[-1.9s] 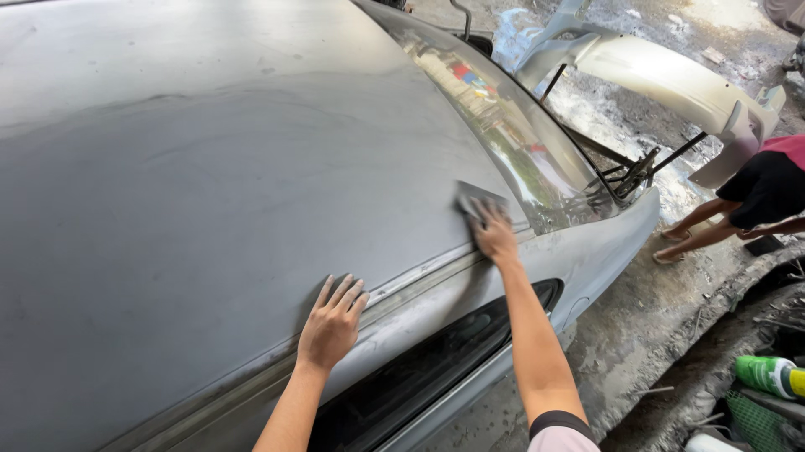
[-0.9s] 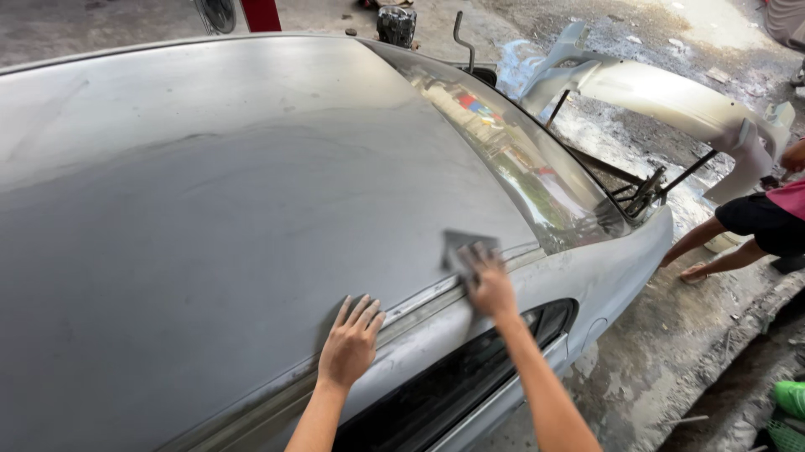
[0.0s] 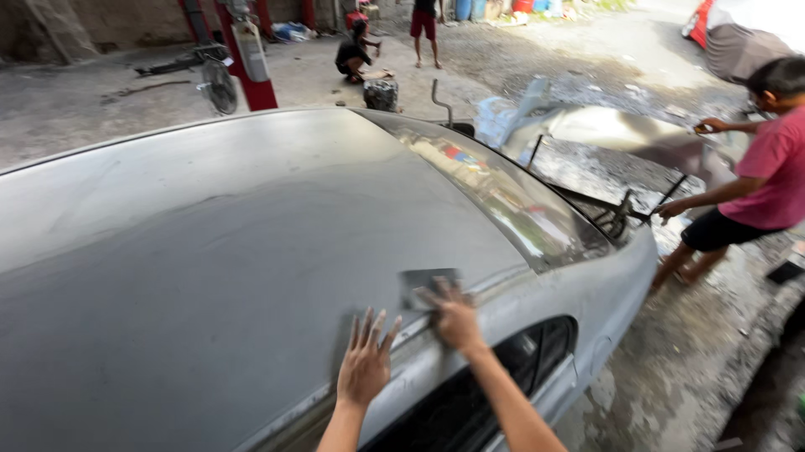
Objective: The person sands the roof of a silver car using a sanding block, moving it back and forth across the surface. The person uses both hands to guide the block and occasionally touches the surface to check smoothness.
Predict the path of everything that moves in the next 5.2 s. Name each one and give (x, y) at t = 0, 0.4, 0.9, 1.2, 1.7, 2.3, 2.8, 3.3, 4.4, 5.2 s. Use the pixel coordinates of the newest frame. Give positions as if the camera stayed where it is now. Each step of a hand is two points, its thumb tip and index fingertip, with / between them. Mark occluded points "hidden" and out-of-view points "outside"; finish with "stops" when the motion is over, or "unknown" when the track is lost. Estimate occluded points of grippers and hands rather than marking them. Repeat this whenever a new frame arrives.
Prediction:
dark gray sandpaper pad: (429, 289) (366, 333) (386, 316) (413, 298) (422, 291) (374, 309) (406, 313) (377, 301) (369, 324) (337, 350)
left hand: (379, 352)/(396, 318) (374, 350)/(394, 316) (412, 345)/(415, 311) (415, 321)/(427, 293) (444, 313)/(456, 289) (414, 322)/(419, 292) (425, 332)/(430, 304) (406, 335)/(410, 306) (382, 346)/(387, 316) (353, 375)/(355, 342)
right hand: (443, 305)/(420, 284) (413, 356)/(398, 322) (453, 328)/(459, 309) (455, 337)/(461, 318) (456, 321)/(466, 306) (453, 336)/(460, 318) (450, 333)/(458, 317) (452, 332)/(458, 317) (450, 328)/(457, 313) (431, 325)/(449, 307)

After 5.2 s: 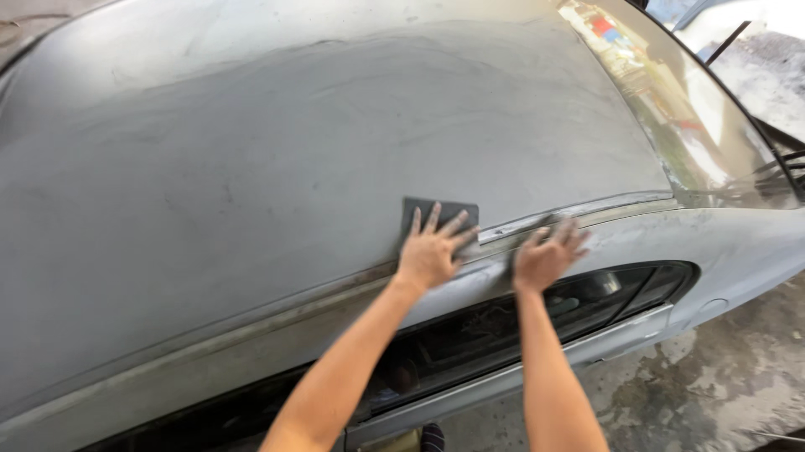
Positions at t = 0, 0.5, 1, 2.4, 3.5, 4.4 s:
dark gray sandpaper pad: (440, 225) (346, 205) (256, 223) (272, 273) (104, 302) (155, 313)
left hand: (452, 251)/(459, 222) (383, 226)/(382, 202) (313, 233)/(304, 206) (316, 280)/(307, 250) (180, 284)/(164, 258) (201, 315)/(190, 286)
right hand: (544, 226)/(569, 213) (469, 245)/(477, 220) (474, 249)/(473, 226) (475, 243)/(470, 224) (353, 291)/(332, 271) (262, 333)/(240, 312)

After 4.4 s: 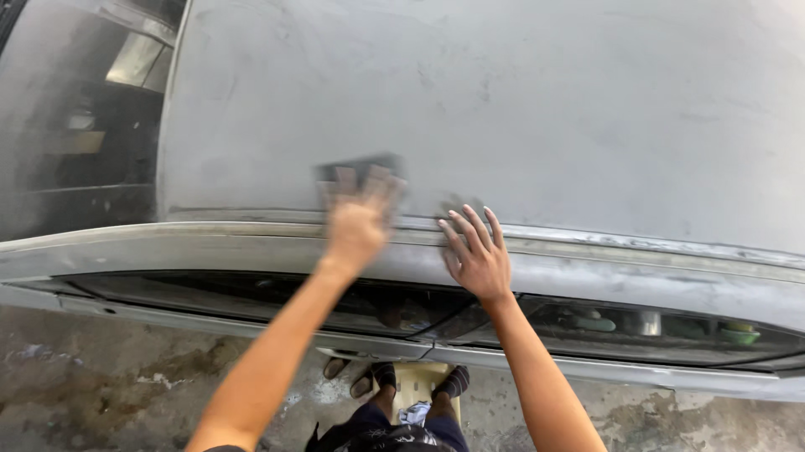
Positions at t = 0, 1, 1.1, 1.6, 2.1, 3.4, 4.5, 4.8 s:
dark gray sandpaper pad: (360, 186) (295, 147) (252, 164) (285, 195) (345, 181) (245, 187) (192, 135) (223, 143)
left hand: (396, 205)/(401, 174) (338, 174)/(335, 143) (317, 174)/(308, 143) (319, 205)/(317, 170) (346, 208)/(356, 176) (288, 184)/(275, 153) (244, 139)/(229, 111) (259, 169)/(253, 146)
right hand: (457, 249)/(450, 223) (421, 251)/(401, 231) (388, 258)/(362, 241) (373, 263)/(351, 244) (373, 265)/(352, 248) (376, 261)/(353, 245) stops

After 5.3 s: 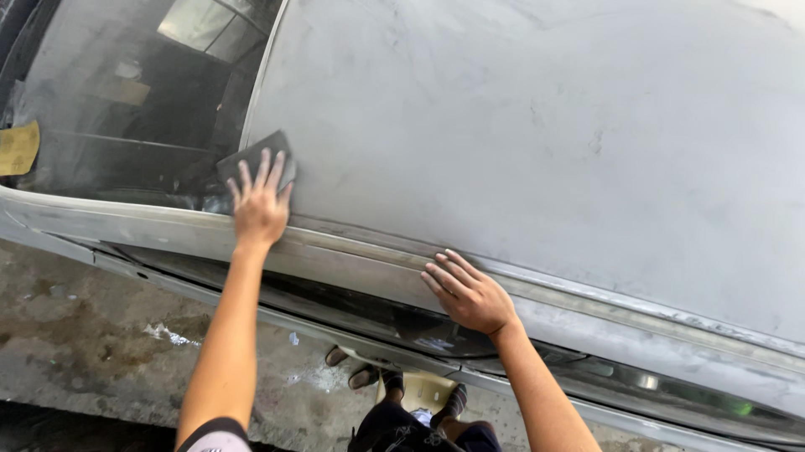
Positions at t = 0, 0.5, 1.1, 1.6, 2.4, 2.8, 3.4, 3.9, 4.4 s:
dark gray sandpaper pad: (258, 168) (266, 210) (263, 176) (291, 184) (308, 126) (315, 100) (336, 103) (360, 121) (355, 182)
left hand: (305, 188)/(295, 159) (300, 204)/(276, 181) (306, 159)/(281, 149) (312, 155)/(283, 138) (330, 104)/(297, 89) (340, 81)/(309, 65) (375, 91)/(342, 67) (397, 108)/(364, 82) (374, 179)/(355, 144)

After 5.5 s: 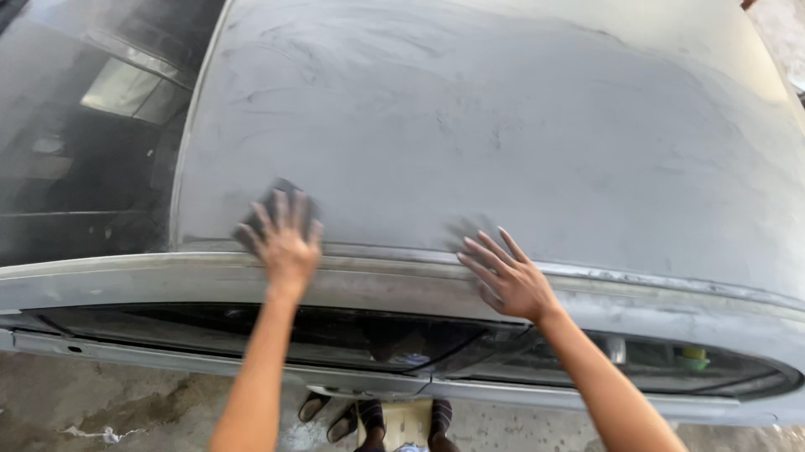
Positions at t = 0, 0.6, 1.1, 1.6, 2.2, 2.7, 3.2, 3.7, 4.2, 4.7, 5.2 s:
dark gray sandpaper pad: (278, 220) (407, 174) (360, 117) (388, 119) (454, 153) (472, 205) (558, 189) (524, 138) (547, 235) (565, 244) (605, 134)
left hand: (329, 216)/(307, 181) (432, 195)/(433, 158) (402, 122)/(384, 96) (438, 125)/(418, 97) (494, 156)/(483, 119) (488, 221)/(497, 183) (575, 212)/(572, 177) (564, 153)/(555, 118) (559, 262)/(570, 250) (501, 265)/(518, 234) (492, 270)/(512, 242)
right hand: (475, 285)/(457, 253) (479, 305)/(456, 288) (469, 306)/(450, 291) (469, 307)/(450, 291) (459, 301)/(444, 283) (563, 304)/(553, 279) (559, 303)/(558, 281) (562, 296)/(567, 273) (577, 275)/(591, 252) (577, 272)/(557, 236) (590, 141)/(598, 113)

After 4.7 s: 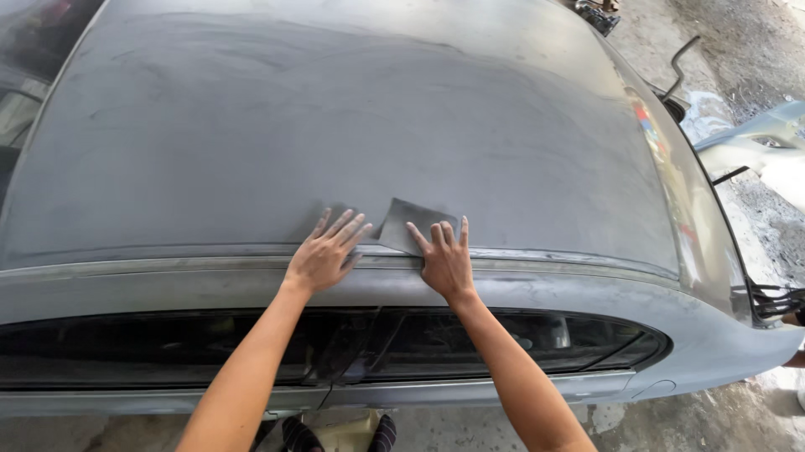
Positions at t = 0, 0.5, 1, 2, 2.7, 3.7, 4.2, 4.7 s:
dark gray sandpaper pad: (418, 230) (448, 130) (430, 152) (389, 104) (265, 147) (321, 140) (375, 105) (281, 69)
left hand: (360, 255)/(370, 224) (351, 261)/(366, 232) (353, 263)/(368, 234) (345, 260)/(365, 234) (350, 256)/(364, 228) (353, 238)/(358, 213) (244, 219)/(238, 187) (249, 232)/(250, 203)
right hand: (432, 255)/(409, 223) (435, 136)/(441, 112) (420, 165)/(419, 136) (368, 111)/(375, 90) (276, 167)/(247, 148) (329, 163)/(298, 142) (365, 114)/(346, 88) (272, 85)/(258, 68)

